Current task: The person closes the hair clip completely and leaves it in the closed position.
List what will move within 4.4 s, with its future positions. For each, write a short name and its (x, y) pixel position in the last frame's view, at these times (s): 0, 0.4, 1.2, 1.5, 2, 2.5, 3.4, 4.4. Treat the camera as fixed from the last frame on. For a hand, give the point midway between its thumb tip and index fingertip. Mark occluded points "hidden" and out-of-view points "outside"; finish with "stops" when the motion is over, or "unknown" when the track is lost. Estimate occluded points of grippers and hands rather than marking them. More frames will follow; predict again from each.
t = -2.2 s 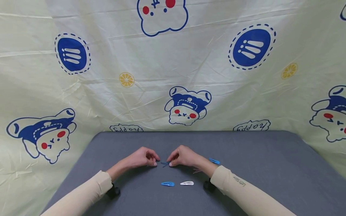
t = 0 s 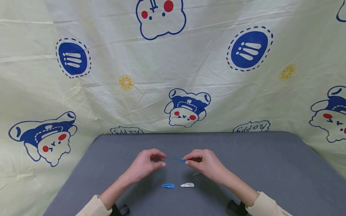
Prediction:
blue snap hair clip: (181, 160) (185, 162) (193, 171) (193, 174) (189, 178) (187, 184) stops
left hand: (172, 160) (176, 163) (183, 171) (186, 174) (192, 178) (190, 184) stops
right hand: (190, 161) (194, 163) (201, 170) (201, 173) (198, 177) (195, 181) stops

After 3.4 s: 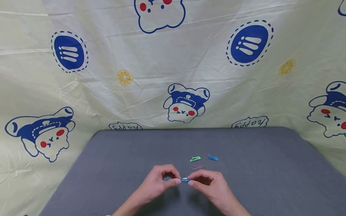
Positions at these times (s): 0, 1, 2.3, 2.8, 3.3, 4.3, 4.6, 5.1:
blue snap hair clip: (185, 180) (186, 179) (186, 175) (189, 173) (194, 170) (202, 173) (203, 174) (203, 177)
left hand: (187, 179) (189, 178) (188, 175) (192, 174) (195, 171) (202, 174) (203, 175) (203, 178)
right hand: (194, 178) (195, 177) (196, 173) (197, 172) (202, 170) (210, 172) (210, 173) (211, 175)

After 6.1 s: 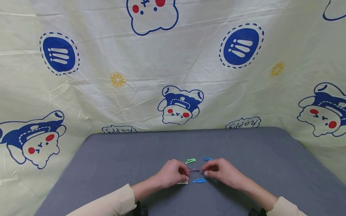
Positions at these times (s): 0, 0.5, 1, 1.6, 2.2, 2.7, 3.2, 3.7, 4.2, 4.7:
pink snap hair clip: (194, 170) (194, 170) (193, 171) (193, 170) (192, 165) (190, 165) (189, 170) (187, 174) (185, 176) (183, 178)
left hand: (195, 176) (191, 168) (190, 168) (188, 167) (182, 162) (178, 164) (180, 170) (184, 175) (187, 177) (187, 178)
right hand: (208, 171) (203, 169) (201, 169) (201, 167) (200, 162) (199, 163) (199, 167) (198, 171) (194, 175) (192, 176)

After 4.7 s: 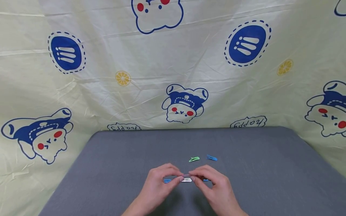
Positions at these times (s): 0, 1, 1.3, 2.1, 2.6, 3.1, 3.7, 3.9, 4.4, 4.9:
pink snap hair clip: (187, 176) (187, 183) (187, 180) (186, 177) (185, 177) (181, 177) (173, 186) (170, 189) (166, 191) (166, 193)
left hand: (190, 176) (190, 182) (190, 179) (187, 176) (187, 176) (182, 179) (174, 187) (171, 189) (167, 190) (167, 191)
right hand: (196, 175) (197, 181) (196, 177) (196, 176) (194, 177) (189, 178) (182, 187) (179, 190) (176, 191) (175, 193)

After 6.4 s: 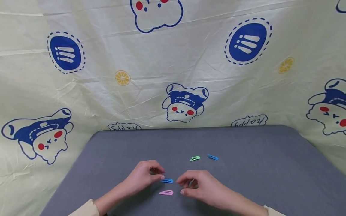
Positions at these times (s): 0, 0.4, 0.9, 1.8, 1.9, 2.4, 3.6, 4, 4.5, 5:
green snap hair clip: (195, 158) (195, 158) (195, 158) (195, 158) (195, 158) (195, 158) (193, 155) (192, 153) (193, 150) (192, 153)
left hand: (171, 174) (177, 168) (182, 153) (189, 156) (190, 156) (191, 156) (190, 157) (188, 155) (185, 153) (184, 155)
right hand: (184, 186) (193, 179) (206, 161) (205, 153) (204, 154) (202, 156) (201, 154) (201, 152) (202, 150) (200, 153)

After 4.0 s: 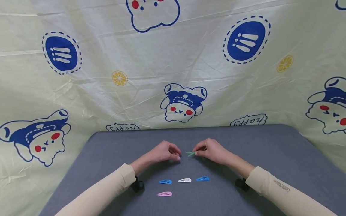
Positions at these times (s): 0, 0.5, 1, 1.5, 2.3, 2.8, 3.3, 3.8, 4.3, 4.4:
green snap hair clip: (191, 154) (192, 151) (190, 154) (188, 160) (189, 168) (190, 175) (189, 177) (186, 181) (186, 186) (186, 186)
left hand: (186, 156) (184, 153) (182, 155) (182, 161) (183, 169) (186, 175) (189, 176) (191, 182) (189, 187) (189, 186)
right hand: (199, 152) (200, 151) (198, 153) (198, 159) (198, 166) (199, 173) (199, 175) (196, 179) (195, 182) (195, 182)

